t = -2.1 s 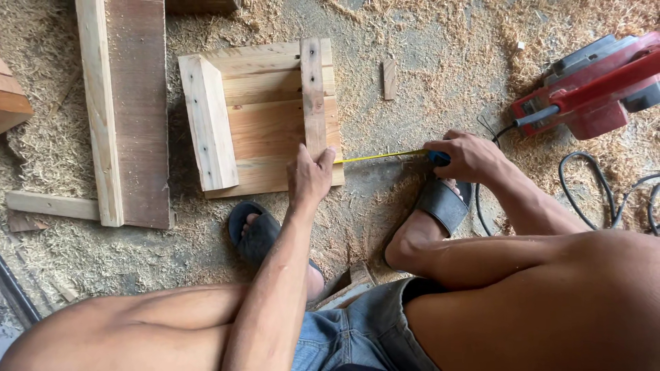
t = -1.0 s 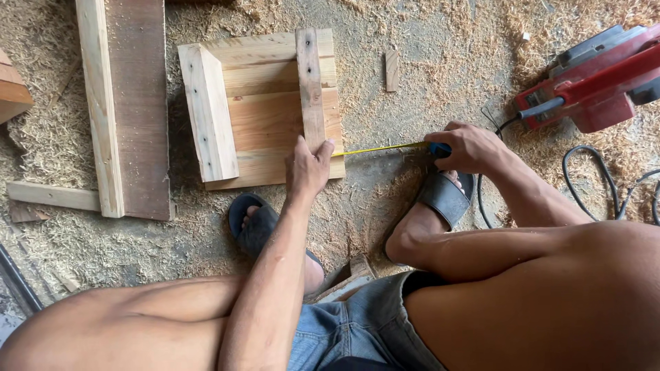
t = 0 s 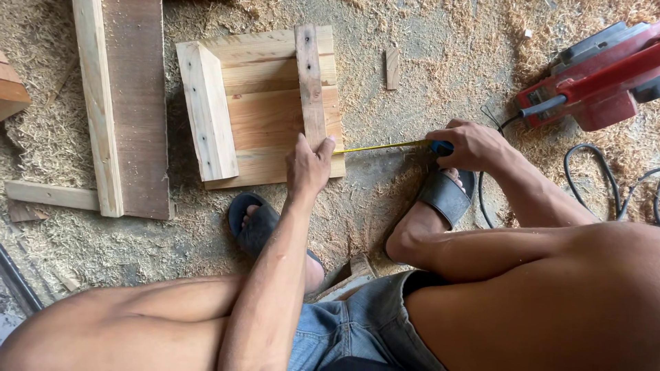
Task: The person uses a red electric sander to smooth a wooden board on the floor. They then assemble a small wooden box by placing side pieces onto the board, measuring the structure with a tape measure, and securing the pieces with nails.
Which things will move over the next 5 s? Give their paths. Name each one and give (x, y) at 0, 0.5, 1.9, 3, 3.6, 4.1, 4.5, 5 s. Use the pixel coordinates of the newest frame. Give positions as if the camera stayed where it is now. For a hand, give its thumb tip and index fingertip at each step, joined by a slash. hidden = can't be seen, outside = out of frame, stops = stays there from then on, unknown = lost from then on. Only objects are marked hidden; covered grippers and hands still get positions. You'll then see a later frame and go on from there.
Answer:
blue tape measure: (441, 147) (442, 147) (444, 146) (437, 49) outside outside (370, 213) (327, 230)
left hand: (331, 142)/(308, 143) (332, 142)/(307, 142) (335, 144)/(310, 144) (326, 106)/(289, 85) (329, 107)/(296, 91) (333, 103)/(303, 88) (332, 100)/(295, 71) (329, 97)/(291, 71)
right hand: (440, 166)/(431, 145) (440, 166)/(430, 144) (443, 164)/(433, 142) (433, 69)/(422, 40) outside (428, 21)/(424, 2) (346, 217)/(367, 182) (314, 230)/(326, 224)

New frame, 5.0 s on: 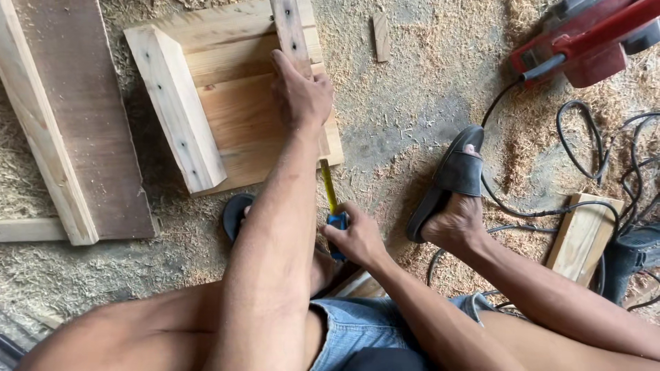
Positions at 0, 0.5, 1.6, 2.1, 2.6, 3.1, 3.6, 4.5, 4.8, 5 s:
blue tape measure: (337, 231) (332, 223) (332, 222) (332, 222) (332, 222) (333, 223) (403, 141) (392, 93) (366, 28) (365, 28)
left hand: (318, 83)/(271, 56) (319, 82)/(274, 55) (315, 85)/(285, 60) (314, 87)/(290, 62) (315, 87)/(291, 63) (315, 88)/(291, 65) (313, 89)/(270, 57) (315, 82)/(268, 59) (311, 90)/(270, 65) (313, 92)/(273, 68)
right hand: (325, 233)/(334, 223) (317, 222)/(328, 215) (319, 221)/(329, 215) (321, 223)/(330, 216) (320, 221)/(329, 214) (320, 224)/(330, 217) (396, 167)/(392, 141) (385, 109)/(380, 91) (365, 49)/(361, 22) (364, 46)/(360, 23)

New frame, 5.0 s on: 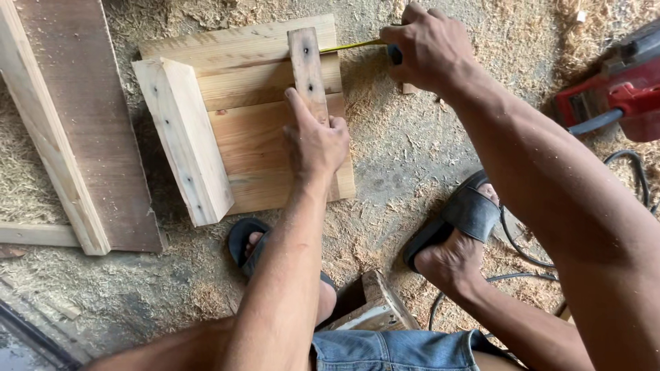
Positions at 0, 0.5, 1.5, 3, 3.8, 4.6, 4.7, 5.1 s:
blue tape measure: (395, 53) (393, 51) (393, 50) (453, 68) stops
wooden side piece with dark nail holes: (315, 106) (313, 103) (315, 103) (316, 117) (329, 130) (317, 114) stops
short marking pencil: hidden hidden hidden hidden hidden (344, 30) (335, 37) (333, 58)
left hand: (331, 124)/(289, 94) (329, 125)/(289, 94) (331, 123)/(291, 91) (335, 125)/(292, 97) (350, 142)/(307, 125) (325, 111)/(297, 106) stops
right hand: (392, 72)/(390, 47) (391, 73)/(390, 44) (388, 69)/(389, 39) outside outside (353, 54)/(345, 41) (346, 64)/(336, 51) (342, 81)/(334, 73)

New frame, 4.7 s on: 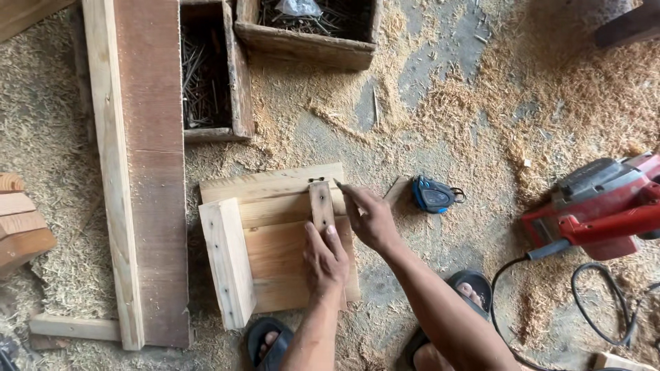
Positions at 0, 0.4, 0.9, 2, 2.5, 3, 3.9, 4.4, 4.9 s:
wooden side piece with dark nail holes: (326, 235) (326, 235) (325, 228) (323, 230) (330, 254) (324, 248) stops
short marking pencil: (339, 184) (338, 197) (332, 158) (372, 243) (345, 314) (343, 309) (347, 296) (345, 289) hidden
right hand: (347, 202)/(339, 195) (344, 213)/(338, 208) (327, 163)/(324, 168) (378, 258)/(368, 247) (351, 334)/(345, 319) (348, 325)/(342, 310) (353, 312)/(346, 308) (354, 305)/(347, 304) (360, 348)/(358, 355)

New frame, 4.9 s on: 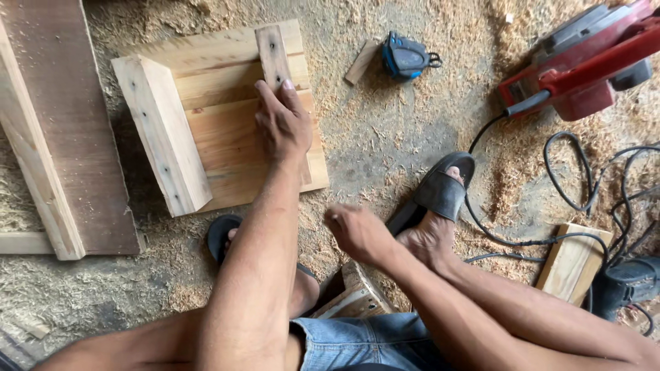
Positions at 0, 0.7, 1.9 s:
wooden box assembly: (225, 117) (225, 117) (269, 63)
wooden side piece with dark nail holes: (282, 98) (280, 121) outside
left hand: (289, 90)/(268, 89) (176, 102)/(141, 96) (186, 144)/(156, 107)
right hand: (332, 225)/(331, 235) (331, 221)/(332, 220) (367, 38)/(365, 38)

